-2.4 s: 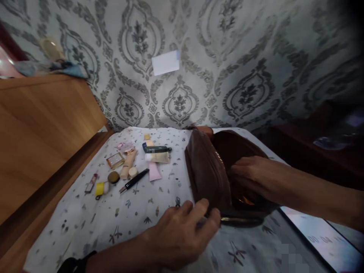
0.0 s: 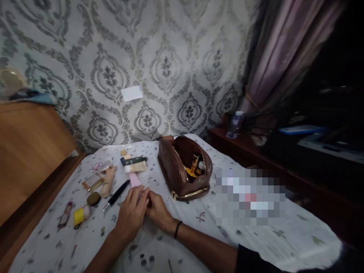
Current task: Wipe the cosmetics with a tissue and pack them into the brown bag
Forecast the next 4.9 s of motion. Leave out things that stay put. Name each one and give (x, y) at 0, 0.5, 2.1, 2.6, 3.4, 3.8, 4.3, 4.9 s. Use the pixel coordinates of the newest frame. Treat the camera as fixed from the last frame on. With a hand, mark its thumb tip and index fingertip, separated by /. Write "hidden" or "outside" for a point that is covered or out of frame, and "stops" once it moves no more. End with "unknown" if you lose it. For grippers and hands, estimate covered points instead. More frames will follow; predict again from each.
small round cream jar: hidden (139, 205) (136, 202) (140, 200) (135, 208) (142, 209) (194, 150) hidden
white tissue: hidden (135, 212) hidden (134, 210) (128, 213) (136, 215) hidden hidden
left hand: (146, 199)/(150, 188) (141, 188)/(144, 187) unknown
right hand: (141, 205)/(138, 198) (137, 214)/(133, 201) (134, 212)/(135, 196) (140, 208)/(137, 197) (134, 217)/(133, 201) (142, 217)/(143, 202) (195, 152)/(194, 145) (188, 163)/(190, 166)

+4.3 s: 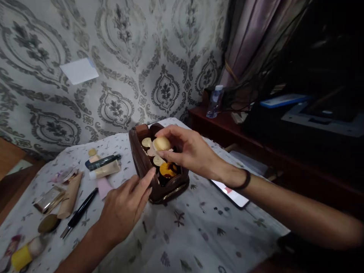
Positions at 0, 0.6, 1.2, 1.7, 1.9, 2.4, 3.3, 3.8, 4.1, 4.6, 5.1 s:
left hand: (148, 190)/(155, 169) (146, 185)/(156, 165) (147, 186)/(154, 166) (146, 187)/(153, 167) (147, 188)/(152, 168) (147, 187)/(152, 170) (146, 188)/(152, 168) (146, 188)/(152, 169) (135, 197)/(133, 184) (119, 232)/(122, 212) (94, 214)/(99, 203)
right hand: (157, 152)/(156, 142) (157, 161)/(158, 166) (159, 161)/(160, 166) (155, 161)/(157, 166) (154, 160)/(155, 165) (156, 161)/(157, 164) (157, 161)/(153, 164) (156, 159)/(156, 164) (156, 146)/(153, 152) (132, 203)/(118, 211) (109, 201)/(104, 195)

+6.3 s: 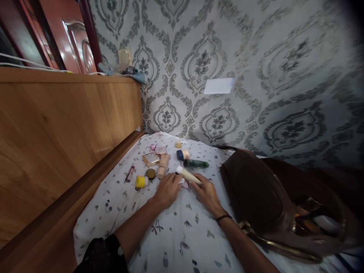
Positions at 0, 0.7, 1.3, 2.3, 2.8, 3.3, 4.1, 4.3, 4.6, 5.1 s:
white tissue: (184, 184) (173, 174) (175, 184) hidden hidden hidden (170, 190) (157, 206) (157, 197) (197, 224)
dark green bottle: (196, 163) (196, 163) (196, 163) (196, 163) (196, 163) (196, 163) (184, 193) (173, 210) (173, 215) (164, 210)
pale yellow tube with white cap: (189, 176) (187, 179) (186, 191) (201, 184) (196, 189) (196, 194) (202, 198) stops
left hand: (180, 184)/(182, 180) (174, 173)/(174, 170) (178, 176)/(181, 175) (189, 185)/(181, 175) (183, 187)/(177, 178) (195, 177)/(191, 170) (173, 197)/(178, 187) (161, 215)/(166, 200) (165, 203)/(161, 193) (195, 227)/(195, 221)
right hand: (189, 180)/(188, 176) (187, 185)/(186, 180) (187, 198)/(182, 187) (205, 196)/(203, 181) (204, 202)/(197, 187) (200, 200)/(193, 191) (203, 200)/(203, 193) (191, 221)/(189, 213) (189, 225)/(187, 219) (191, 227)/(192, 227)

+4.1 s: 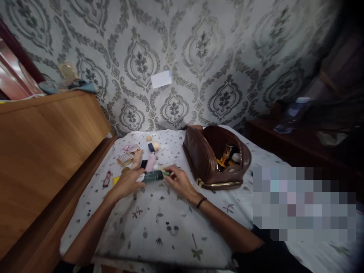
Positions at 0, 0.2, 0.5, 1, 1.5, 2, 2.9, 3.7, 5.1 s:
white tissue: (140, 178) (132, 195) (127, 188) (165, 195) (134, 193) (134, 193) (130, 203) (134, 209) (123, 228)
dark green bottle: (155, 176) (148, 193) (148, 197) (142, 196) (151, 197) (150, 198) (148, 203) (149, 208) (146, 219)
left hand: (144, 182)/(146, 173) (137, 201)/(140, 188) (135, 189)/(131, 183) (163, 198)/(163, 193) (136, 195)/(137, 192) (132, 195)/(134, 186) (130, 208)/(133, 195) (134, 215)/(137, 201) (126, 237)/(129, 214)
right hand: (165, 175)/(164, 170) (159, 195)/(156, 190) (160, 198)/(157, 195) (162, 199)/(162, 199) (159, 202)/(158, 198) (159, 203)/(156, 198) (155, 207)/(158, 204) (156, 214)/(157, 207) (153, 220)/(155, 219)

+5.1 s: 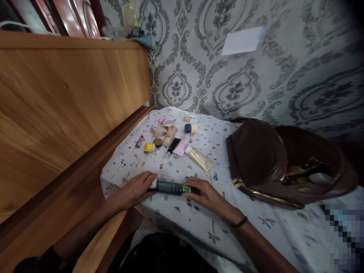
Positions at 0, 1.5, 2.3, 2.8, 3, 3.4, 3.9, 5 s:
white tissue: (153, 184) (163, 183) (150, 179) (178, 163) (230, 167) (312, 175) (228, 166) (226, 175)
dark green bottle: (171, 187) (175, 181) (168, 183) (210, 173) (332, 165) outside (244, 173) (244, 193)
left hand: (153, 192)/(160, 177) (168, 188)/(170, 172) (155, 191)/(161, 172) (190, 164)/(185, 165) (250, 166)/(238, 169) (333, 195)/(327, 151) (261, 177)/(240, 161) (256, 160)/(239, 173)
right hand: (182, 192)/(182, 192) (186, 184)/(184, 180) (185, 187)/(185, 180) (241, 195)/(236, 187) outside outside (239, 193)/(223, 177) (233, 206)/(236, 196)

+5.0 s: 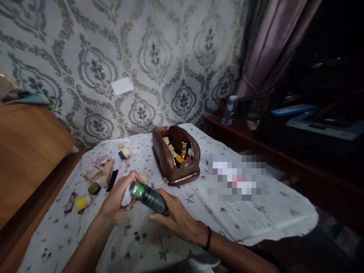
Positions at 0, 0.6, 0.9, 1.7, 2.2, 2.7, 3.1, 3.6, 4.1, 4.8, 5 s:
white tissue: (127, 196) (168, 197) (179, 195) hidden hidden hidden (150, 176) (141, 192) (124, 199) (113, 191) (122, 178)
dark green bottle: (149, 198) (181, 182) (203, 179) (168, 134) (166, 141) (165, 142) (166, 140) (167, 139) hidden hidden hidden
pale yellow tube with white cap: (142, 179) (142, 179) (142, 179) (142, 179) (142, 179) (142, 179) (142, 179) (142, 179) (142, 179) (131, 178) (135, 174)
left hand: (137, 172)/(141, 184) (183, 201)/(178, 174) (190, 199)/(192, 172) (177, 165)/(182, 165) (178, 165)/(182, 168) (177, 164)/(182, 167) (153, 169)/(156, 169) (145, 189)/(147, 182) (128, 200)/(126, 187) (112, 195)/(115, 189) (120, 184)/(121, 177)
right hand: (149, 214)/(152, 202) (183, 192)/(177, 174) (212, 181)/(210, 158) (166, 131)/(165, 125) (167, 145)/(163, 143) (168, 145)/(165, 144) (168, 144)/(167, 143) (169, 140)/(166, 141) (159, 140)/(153, 140) (139, 184)/(133, 177) (141, 179)/(137, 172)

